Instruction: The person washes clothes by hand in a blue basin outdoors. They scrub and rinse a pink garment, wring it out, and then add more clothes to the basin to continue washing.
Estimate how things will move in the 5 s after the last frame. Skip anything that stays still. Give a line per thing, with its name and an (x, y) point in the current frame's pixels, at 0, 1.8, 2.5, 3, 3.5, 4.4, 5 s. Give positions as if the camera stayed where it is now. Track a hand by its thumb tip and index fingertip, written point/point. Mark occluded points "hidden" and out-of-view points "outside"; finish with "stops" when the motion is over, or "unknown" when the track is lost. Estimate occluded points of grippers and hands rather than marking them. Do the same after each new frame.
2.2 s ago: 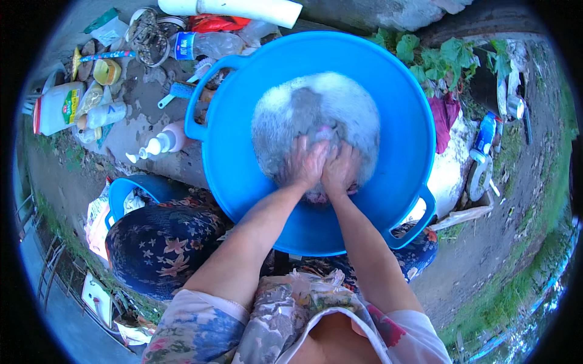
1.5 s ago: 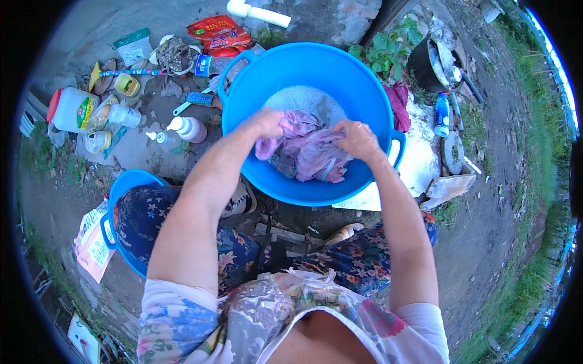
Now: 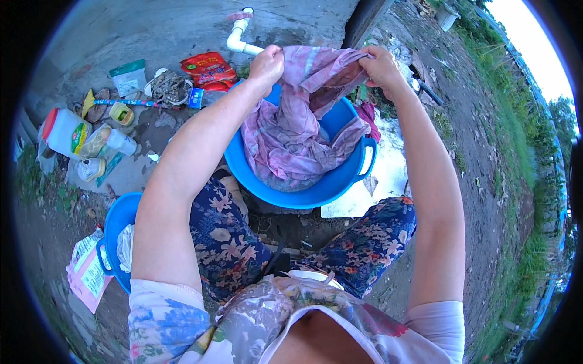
pink patterned garment: (299, 118) (341, 92) (299, 106) (330, 96) (324, 130) (312, 140) (312, 151)
left hand: (283, 53)/(285, 55) (295, 107)/(294, 101) (317, 53)/(323, 40) (342, 45)/(325, 2) (319, 99)/(335, 99) (320, 102)/(333, 109) (333, 121)/(331, 112)
right hand: (357, 58)/(354, 56) outside (315, 78)/(323, 48) (368, 21)/(367, 12) (363, 79)/(360, 71) (340, 81)/(324, 78) (311, 97)/(315, 98)

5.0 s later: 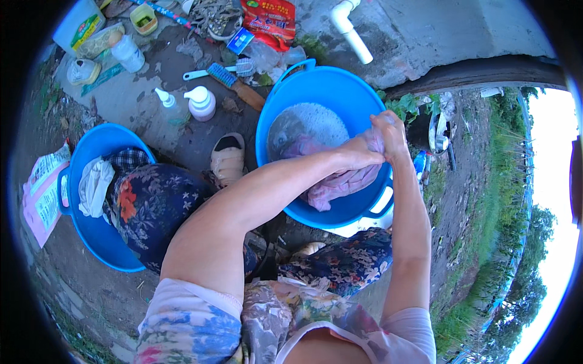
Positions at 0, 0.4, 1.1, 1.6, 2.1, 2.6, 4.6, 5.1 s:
pink patterned garment: (346, 171) (332, 169) (378, 152) (348, 155) (351, 155) (355, 159) (332, 178) (317, 187)
left hand: (386, 160)/(383, 145) (376, 155)/(362, 134) (389, 160)/(395, 135) (325, 176)/(327, 151) (308, 118)/(321, 126) (379, 171)/(376, 166) (354, 158)/(364, 161) (347, 171)/(349, 167)
right hand: (374, 119)/(376, 122) (380, 120)/(380, 115) (394, 185)/(379, 146) (390, 145)/(384, 130) (387, 147)/(377, 130) (332, 131)/(326, 125) (373, 149)/(368, 138) (345, 166)/(346, 160)

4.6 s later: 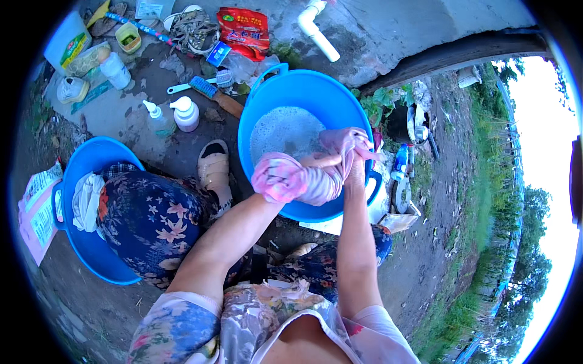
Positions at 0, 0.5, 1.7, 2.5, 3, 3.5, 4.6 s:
pink patterned garment: (314, 177) (303, 191) (309, 176) (304, 196) (300, 193) (293, 195) (312, 129)
left hand: (333, 155)/(343, 157) (328, 170)/(331, 166) (325, 146)/(340, 143) (334, 164)/(332, 169) (344, 166)/(345, 165) (338, 170)/(329, 144) (284, 114)/(292, 123)
right hand: (352, 145)/(346, 135) (326, 165)/(327, 160) (359, 142)/(340, 124) (339, 144)/(328, 135) (330, 144)/(328, 134) (335, 152)/(341, 139) (378, 166)/(397, 163)

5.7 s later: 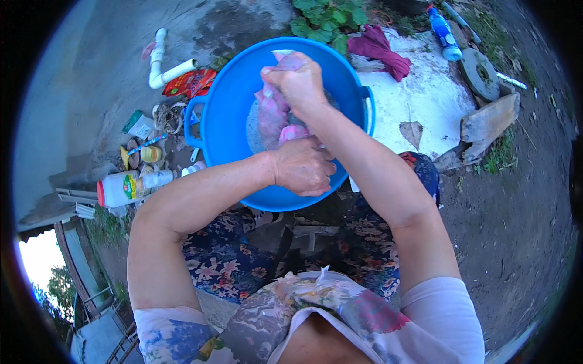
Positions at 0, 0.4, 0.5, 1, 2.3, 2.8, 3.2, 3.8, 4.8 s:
pink patterned garment: (276, 109) (364, 36) (403, 32) (400, 87) stops
blue plastic basin with handles: (284, 124) (284, 124) (284, 124) (275, 118) (513, 242) (452, 310) (440, 312) (520, 167) (291, 89)
left hand: (322, 187)/(312, 179) (324, 1)/(306, 1) outside (189, 115)/(188, 115) (536, 154)/(533, 149) (490, 244)/(485, 245) (448, 240)/(445, 246) (457, 129)/(455, 97) (165, 44)/(163, 46)
right hand: (262, 73)/(272, 60) (422, 4)/(420, 0) (451, 23)/(454, 21) (370, 80)/(381, 98) (549, 289)/(546, 289) (493, 350)/(492, 348) (513, 310)/(509, 312) unknown

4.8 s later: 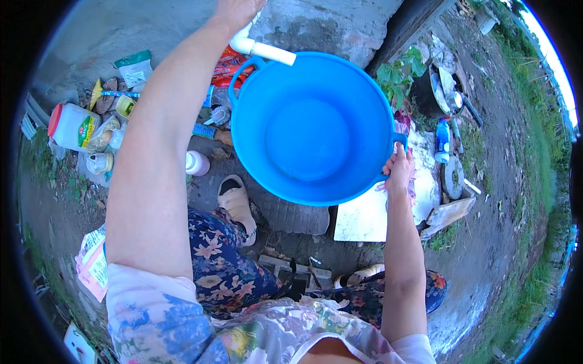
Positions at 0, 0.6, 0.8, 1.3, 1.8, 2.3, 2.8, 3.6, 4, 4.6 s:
blue plastic basin with handles: (312, 129) (309, 130) (308, 129) (312, 129) (312, 126) (311, 131) (307, 132) (361, 164) (324, 156) (290, 157)
left hand: (255, 5)/(248, 4) outside outside/(250, 1) (239, 5)/(234, 4) (231, 6)/(224, 6) outside outside (270, 107)/(270, 124) (246, 93)/(241, 108) (223, 107)/(224, 102)
right hand: (397, 141)/(394, 145) (398, 144)/(394, 144) (397, 143)/(393, 143) (397, 142)/(393, 144) (399, 140)/(394, 145) (397, 143)/(393, 148) (395, 146)/(393, 146) (467, 158)/(464, 167) (436, 175)/(434, 176) (402, 193)/(398, 192)

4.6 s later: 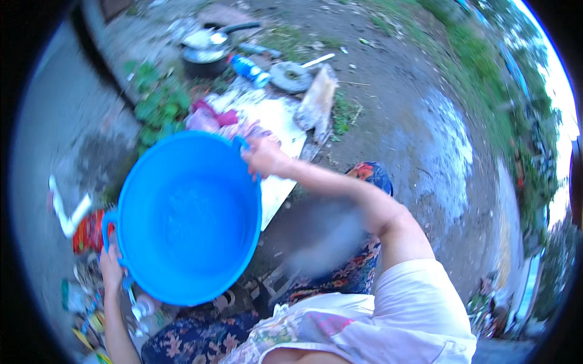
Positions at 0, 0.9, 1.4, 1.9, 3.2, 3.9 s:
blue plastic basin with handles: (189, 218) (263, 132) (235, 149) (218, 154) (119, 231) (119, 231)
left hand: (117, 246)/(116, 242) (254, 6)/(250, 6) (149, 157)/(139, 140) outside (201, 343)/(176, 343) (204, 343)/(180, 345)
right hand: (250, 154)/(251, 156) (369, 125)/(371, 128) (311, 113)/(313, 116) (283, 103)/(288, 110) outside/(113, 354) (68, 181)/(67, 174)

